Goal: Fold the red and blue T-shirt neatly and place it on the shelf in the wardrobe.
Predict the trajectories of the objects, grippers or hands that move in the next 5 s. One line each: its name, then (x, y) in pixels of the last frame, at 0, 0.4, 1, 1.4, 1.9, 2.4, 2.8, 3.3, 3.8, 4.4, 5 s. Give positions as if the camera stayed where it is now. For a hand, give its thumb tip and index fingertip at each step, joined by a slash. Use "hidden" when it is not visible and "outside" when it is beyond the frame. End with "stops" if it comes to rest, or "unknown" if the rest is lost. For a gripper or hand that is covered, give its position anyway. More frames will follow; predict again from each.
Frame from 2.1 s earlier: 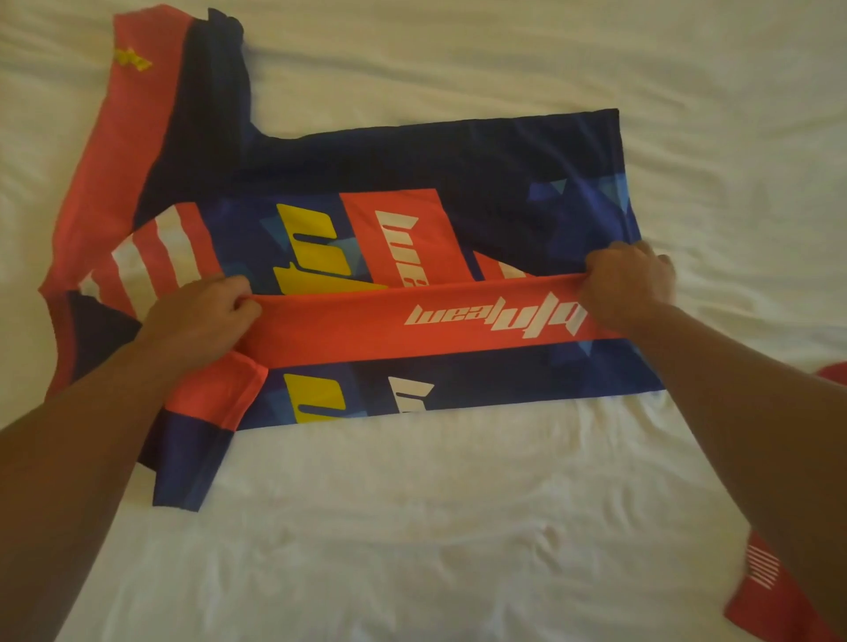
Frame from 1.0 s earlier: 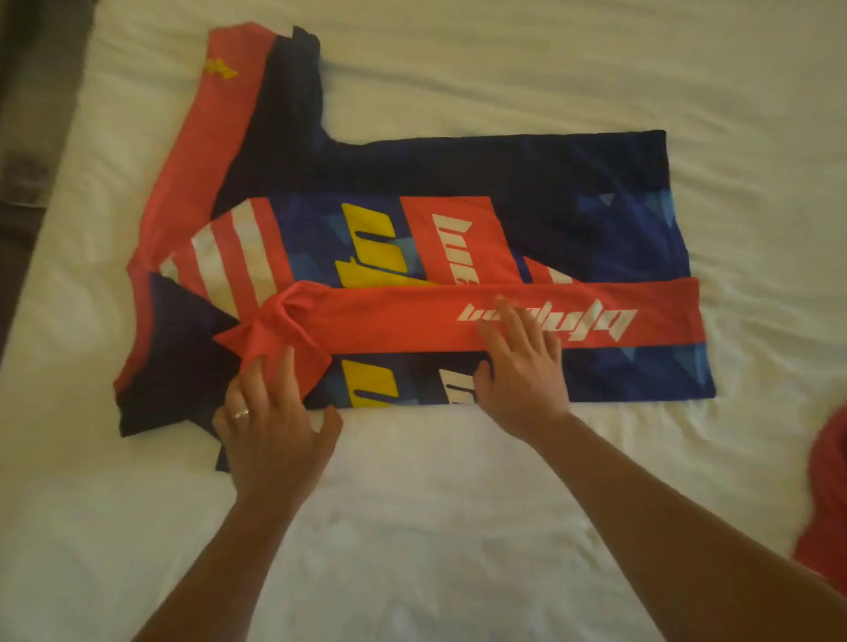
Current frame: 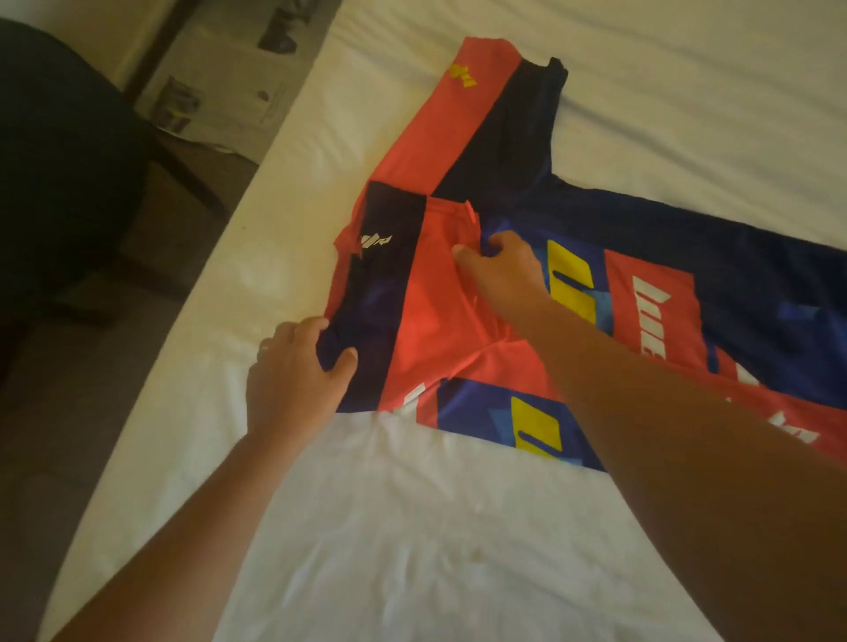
red and blue T-shirt: (582, 304) (576, 301) (574, 309) (567, 305) (530, 298) (552, 316) (596, 325) (595, 329) (594, 327) (594, 322) (582, 465)
left hand: (352, 350)/(325, 324) (322, 363)/(290, 371) (282, 370)/(275, 365) (361, 396)/(334, 335) (354, 387)/(322, 331) (349, 373)/(320, 327) (313, 401)/(312, 362) (285, 408)/(292, 397) (367, 431)/(348, 411) (426, 404)/(453, 382) (378, 587)/(403, 540)
right hand: (459, 247)/(483, 249) (494, 242)/(504, 233) (440, 412)/(446, 420) (441, 296)/(446, 251) (412, 239)/(382, 192) (437, 246)/(440, 236) (527, 421)/(520, 412) (527, 447)/(520, 439) (515, 447)/(515, 402) (776, 494)/(762, 454) outside

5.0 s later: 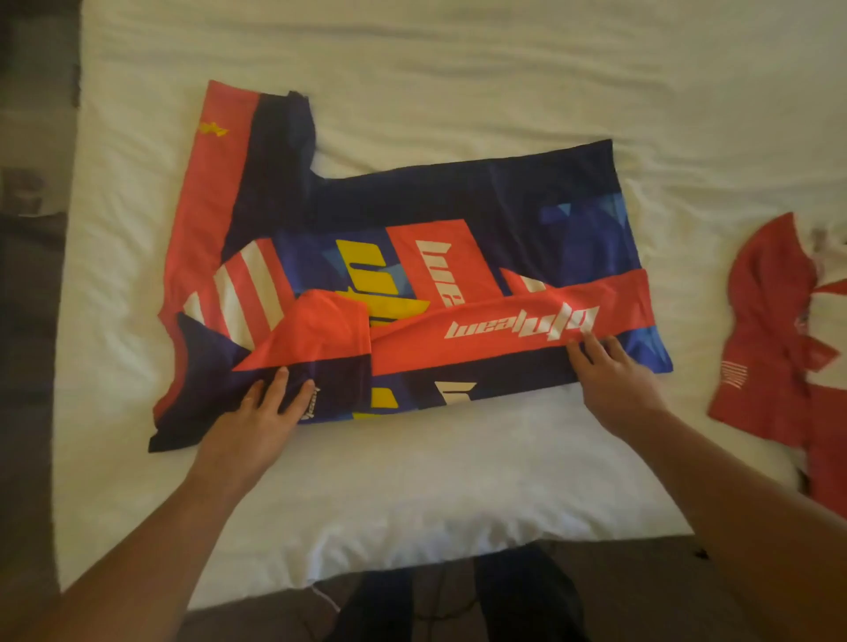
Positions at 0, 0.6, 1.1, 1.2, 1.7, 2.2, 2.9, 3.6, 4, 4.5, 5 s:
red and blue T-shirt: (397, 285) (399, 310) (408, 306) (408, 308) (410, 313) (416, 336) (419, 352) (404, 359) (382, 364) (373, 363) (335, 374)
left hand: (270, 423)/(297, 399) (347, 450)/(324, 433) (343, 268)/(336, 255) (336, 260)/(337, 231) (340, 238)/(328, 218) (327, 308)/(323, 296) (360, 369)/(345, 374) (451, 339)/(422, 290) (406, 351)/(386, 309) (265, 421)/(219, 390) (150, 382)/(199, 391)
right hand: (594, 378)/(585, 355) (599, 386)/(598, 363) (562, 217)/(562, 202) (558, 204)/(558, 183) (558, 198)/(567, 178) (618, 277)/(609, 262) (629, 324)/(630, 318) (571, 305)/(584, 266) (520, 277)/(529, 264) (331, 265)/(345, 242) (248, 436)/(246, 433)

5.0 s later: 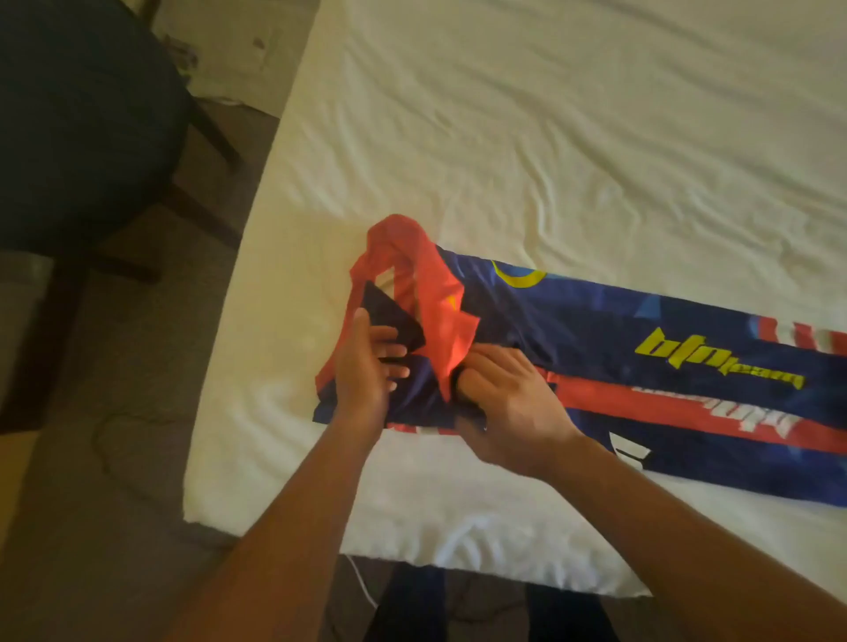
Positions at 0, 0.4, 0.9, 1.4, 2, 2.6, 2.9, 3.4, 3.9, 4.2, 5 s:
red and blue T-shirt: (582, 371) (586, 375) (575, 374) (571, 367) (562, 369) (583, 373) (583, 370) (585, 371) (595, 365) (605, 370) (583, 368)
left hand: (363, 310)/(396, 334) (415, 378)/(404, 384) (364, 323)/(342, 325) (379, 246)/(368, 235) (390, 329)/(387, 266) (384, 316)/(385, 271) (402, 291)/(384, 287) (402, 245)/(389, 254) (473, 317)/(451, 269) (484, 323)/(460, 267) (814, 517)/(810, 483)
right hand: (464, 402)/(465, 399) (497, 382)/(512, 381) (510, 324)/(513, 330) (521, 280)/(513, 263) (360, 459)/(385, 410) (426, 396)/(435, 402) (515, 319)/(506, 327) (541, 278)/(530, 282) (517, 333)/(520, 305) (536, 344)/(537, 300) outside/(846, 331)

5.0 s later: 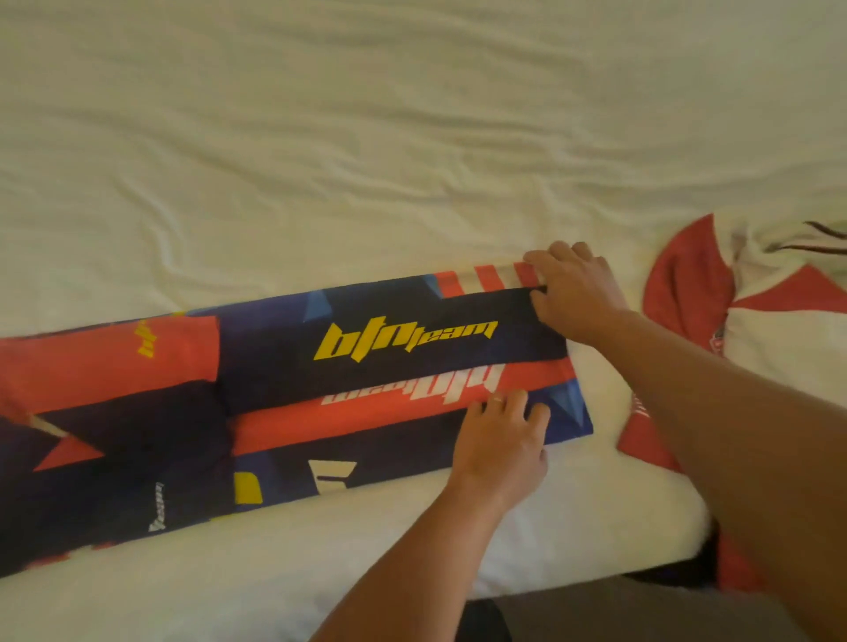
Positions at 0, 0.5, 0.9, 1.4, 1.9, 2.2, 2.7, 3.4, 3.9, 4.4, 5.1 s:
red and blue T-shirt: (258, 404) (249, 410) (103, 442) (16, 487) outside (116, 427) (113, 434) (122, 434) outside (127, 470) (148, 468)
left hand: (538, 464)/(530, 429) (507, 451)/(494, 456) (260, 505)/(262, 498) outside outside (54, 410)/(14, 367) (63, 506)/(35, 447) (13, 381)/(8, 343) outside outside/(37, 626) (78, 448)/(57, 400)
right hand: (540, 292)/(532, 256) (477, 278)/(485, 275) (215, 320)/(215, 314) outside outside (134, 393)/(163, 340) (177, 485)/(188, 422) (216, 345)/(221, 315) (63, 294)/(82, 293) (289, 529)/(292, 516) (197, 444)/(212, 384)

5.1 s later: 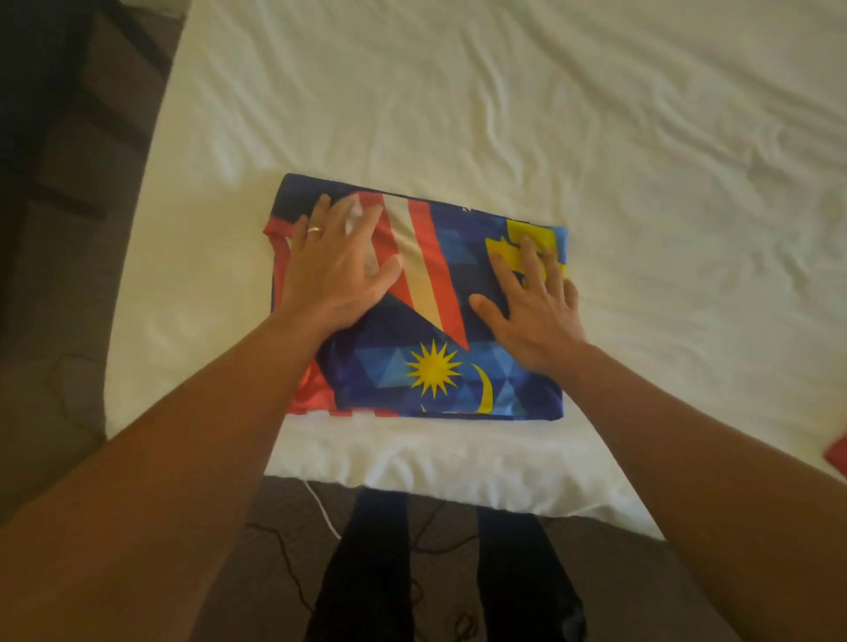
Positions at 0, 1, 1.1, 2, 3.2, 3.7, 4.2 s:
red and blue T-shirt: (423, 304) (400, 292) (389, 292) hidden hidden hidden hidden
left hand: (392, 261)/(369, 217) (254, 223)/(258, 211) (185, 202)/(183, 191) unknown
right hand: (477, 299)/(492, 254) (565, 245)/(546, 224) (585, 199)/(558, 164) unknown

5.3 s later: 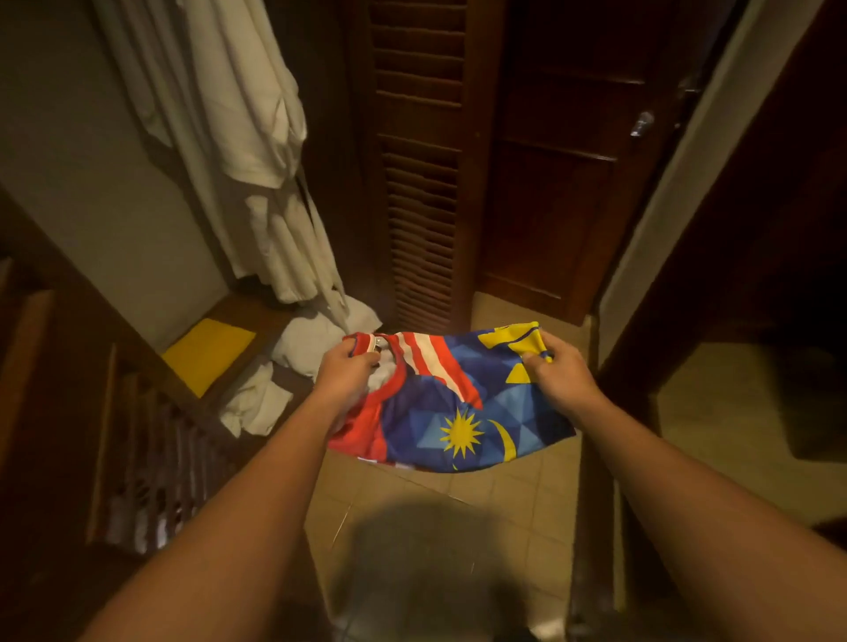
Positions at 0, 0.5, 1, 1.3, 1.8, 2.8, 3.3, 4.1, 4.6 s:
red and blue T-shirt: (450, 397) (399, 308) (279, 263) (239, 261) (234, 316) (184, 339) (193, 355) (193, 358) (205, 343)
left hand: (377, 357)/(385, 347) (331, 293)/(333, 283) (224, 259)/(222, 248) (189, 263)/(178, 262) (204, 326)/(192, 316) (149, 358)/(136, 348) (161, 386)/(142, 388) (204, 379)/(182, 379) (226, 362)/(219, 367)
right hand: (524, 354)/(511, 342) (442, 263)/(428, 257) (307, 226)/(294, 220) (259, 225)/(243, 220) (249, 290)/(232, 286) (210, 306)/(198, 292) (227, 326)/(223, 324) (227, 353)/(213, 341) (242, 339)/(239, 338)

